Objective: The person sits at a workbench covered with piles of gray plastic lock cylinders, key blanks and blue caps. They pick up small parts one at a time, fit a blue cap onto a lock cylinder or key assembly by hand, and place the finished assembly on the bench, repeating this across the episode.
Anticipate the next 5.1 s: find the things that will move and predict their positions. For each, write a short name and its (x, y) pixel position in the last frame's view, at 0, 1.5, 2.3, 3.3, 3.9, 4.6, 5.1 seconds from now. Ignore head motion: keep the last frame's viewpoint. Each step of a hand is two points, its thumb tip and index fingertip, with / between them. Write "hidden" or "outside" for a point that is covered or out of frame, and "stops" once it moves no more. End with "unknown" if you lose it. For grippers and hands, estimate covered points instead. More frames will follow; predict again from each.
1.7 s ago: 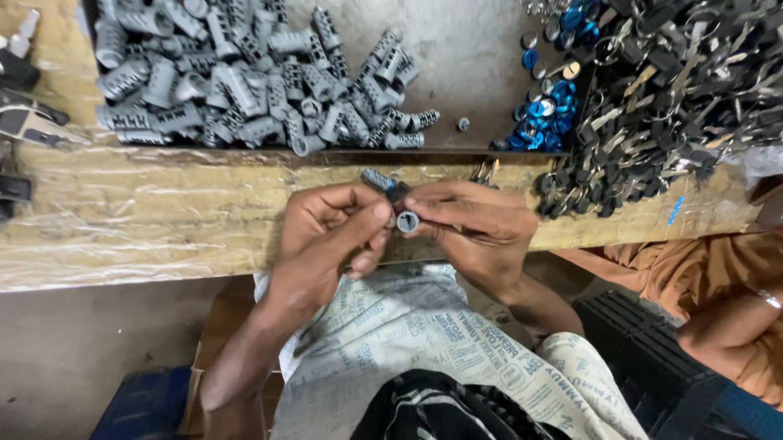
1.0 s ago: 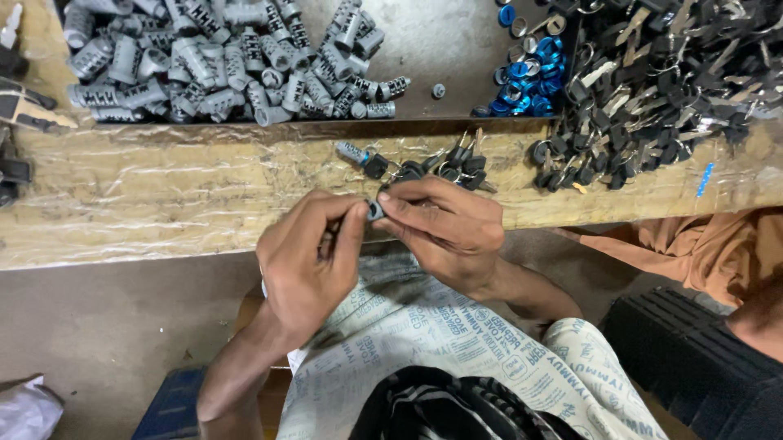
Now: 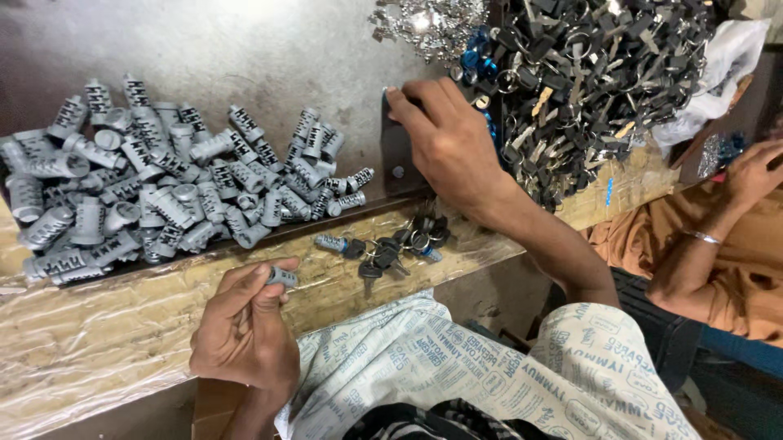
gray lock cylinder: (283, 277) (325, 320) (318, 275) (350, 259) (332, 261) stops
blue cap: (387, 90) (330, 318) (322, 273) (354, 257) (341, 261) stops
bunch of black-headed keys: (396, 247) (396, 247) (385, 275) (383, 266) (374, 261) stops
left hand: (267, 277)/(260, 266) (318, 317)/(320, 297) (310, 271)/(316, 256) (328, 268)/(343, 242) (320, 254)/(325, 245) (370, 304)/(373, 308) (301, 252)/(301, 245)
right hand: (414, 120)/(394, 93) (396, 278)/(359, 286) (378, 272)/(379, 259) (369, 242)/(373, 238) (424, 15)/(419, 5) (370, 301)/(381, 275) outside

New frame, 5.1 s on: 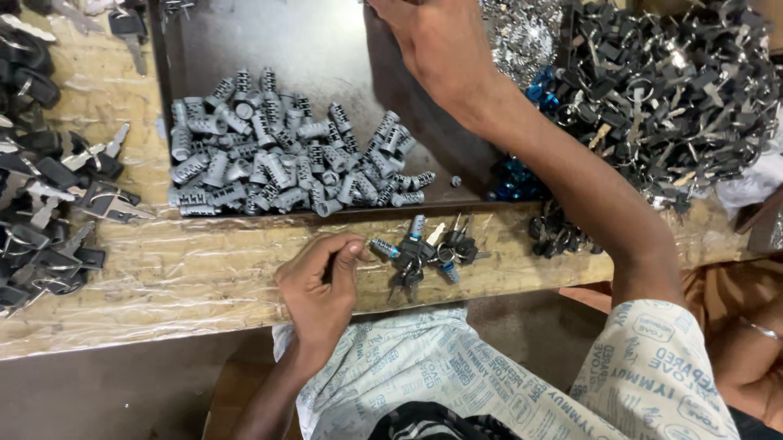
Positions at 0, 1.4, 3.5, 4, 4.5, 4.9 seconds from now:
left hand: (358, 240)/(358, 234) (367, 255)/(376, 255) (357, 235)/(363, 239) (353, 231)/(358, 236) (339, 232)/(348, 236) (389, 259)/(403, 259)
right hand: (397, 13)/outside (434, 244)/(436, 240) unknown

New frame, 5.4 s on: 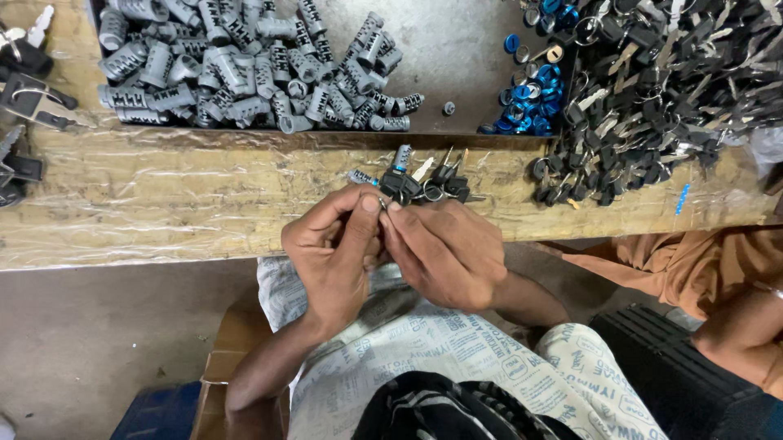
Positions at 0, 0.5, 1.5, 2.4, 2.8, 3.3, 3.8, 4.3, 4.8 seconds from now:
gray lock cylinder: hidden hidden (396, 198) (395, 209) (391, 209) (388, 212) (397, 226) (392, 228) (301, 200)
blue cap: (511, 43) (511, 43) (511, 43) (511, 43) (511, 43) (511, 43) (511, 43) (511, 43) (489, 45)
left hand: (370, 205)/(380, 201) (373, 201)/(380, 197) (357, 194)/(374, 203) (381, 207)/(375, 214) (375, 207)/(366, 218) (374, 207)/(365, 216) (381, 221)/(375, 223) (396, 234)/(391, 213) (291, 195)/(284, 180)
right hand: (391, 209)/(403, 201) (394, 212)/(392, 193) (405, 202)/(406, 175) (395, 224)/(403, 196) (396, 225)/(402, 196) (393, 230)/(399, 201) (401, 234)/(411, 212) (390, 241)/(408, 218) (492, 59)/(493, 30)

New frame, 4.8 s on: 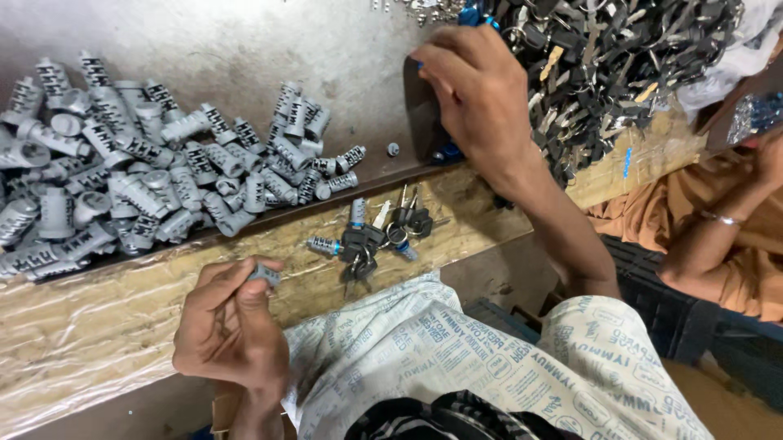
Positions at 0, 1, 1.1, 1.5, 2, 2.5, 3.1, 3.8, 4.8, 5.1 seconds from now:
gray lock cylinder: (321, 244) (321, 244) (321, 244) (321, 244) (349, 259) (337, 257) hidden hidden (321, 254) (321, 254)
gray lock cylinder: (264, 275) (387, 328) (390, 336) (360, 324) (317, 278) (333, 280) (328, 269) (322, 256) (298, 244) (298, 244)
blue cap: (336, 248) (336, 248) (336, 248) (336, 248) (356, 269) hidden hidden hidden (334, 258) (334, 258)
blue cap: (417, 65) (388, 327) (385, 327) (358, 320) (321, 275) (334, 276) (332, 265) (330, 253) (313, 240) (313, 240)
bunch of black-headed keys: (382, 236) (382, 236) (382, 236) (382, 236) (378, 264) (389, 232) (368, 234) stops
left hand: (252, 274)/(241, 260) (377, 319)/(367, 310) (374, 323)/(367, 306) (349, 318)/(354, 300) (324, 273)/(322, 256) (321, 277)/(325, 259) (339, 245)/(338, 218) (321, 259)/(330, 253) (279, 253)/(288, 249) (300, 257)/(311, 256)
right hand: (423, 76)/(418, 51) (394, 340)/(388, 309) (387, 346)/(386, 312) (388, 324)/(363, 318) (383, 260)/(380, 258) (360, 264)/(369, 259) (382, 151)/(383, 140) (388, 180)/(394, 180) (312, 3)/(309, 3) (369, 198)/(361, 207)

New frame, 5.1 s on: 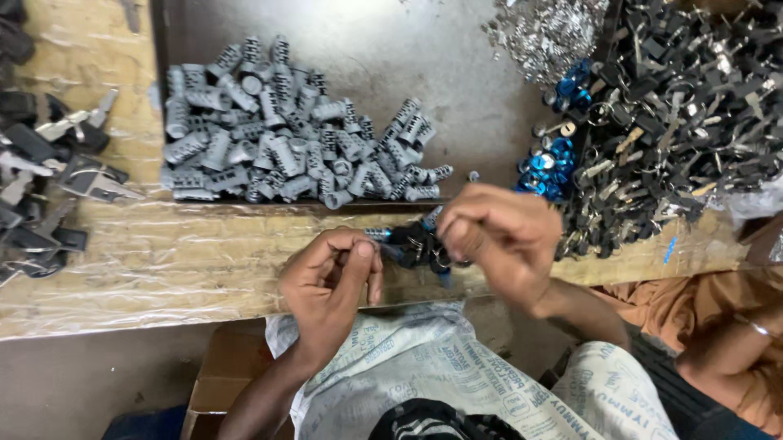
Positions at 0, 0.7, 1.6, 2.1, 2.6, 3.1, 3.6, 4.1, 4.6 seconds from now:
tiny metal lock part: (376, 244) (413, 276) (365, 231) (379, 244) (394, 256) (409, 269) (409, 266) hidden hidden
left hand: (365, 249)/(374, 251) (405, 278)/(404, 275) (357, 235)/(367, 237) (372, 239)/(377, 240) (357, 228)/(364, 230) (394, 266)/(406, 265) (402, 269)/(406, 260) (355, 237)/(364, 237) (369, 242)/(379, 250)
right hand: (450, 211)/(438, 217) (425, 276)/(429, 267) (399, 112)/(403, 118) unknown

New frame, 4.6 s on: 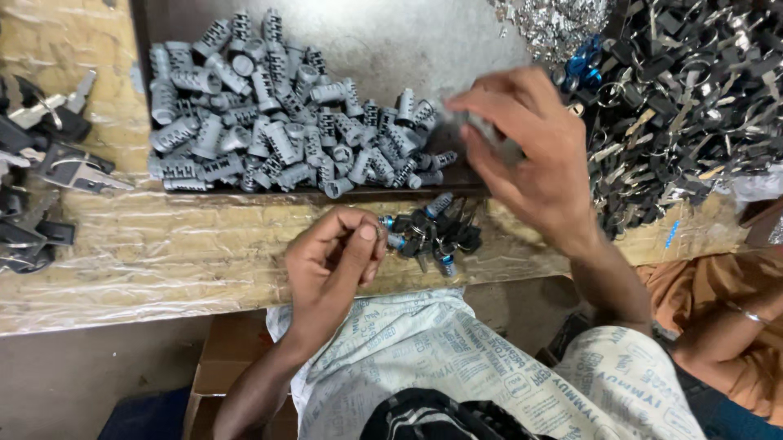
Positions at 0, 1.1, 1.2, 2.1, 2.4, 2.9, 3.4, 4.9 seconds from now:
gray lock cylinder: (395, 241) (395, 241) (395, 241) (395, 241) (395, 241) (395, 241) (395, 241) (406, 212)
gray lock cylinder: (450, 112) (422, 261) (419, 273) (352, 241) (376, 250) (422, 323) (368, 308) (412, 256)
blue cap: hidden hidden hidden (482, 102) (472, 154) (426, 321) (375, 306) (419, 256)
left hand: (369, 231)/(380, 238) (423, 262)/(418, 249) (428, 283)/(419, 264) (345, 238)/(339, 225) (373, 248)/(370, 233) (414, 315)/(415, 297) (369, 298)/(376, 288) (409, 247)/(418, 239)
right hand: (464, 146)/(454, 116) (423, 272)/(431, 250) (419, 276)/(432, 261) (498, 112)/(503, 90) (472, 162)/(476, 156) (415, 348)/(422, 306) (466, 273)/(466, 262) (437, 249)/(441, 233)

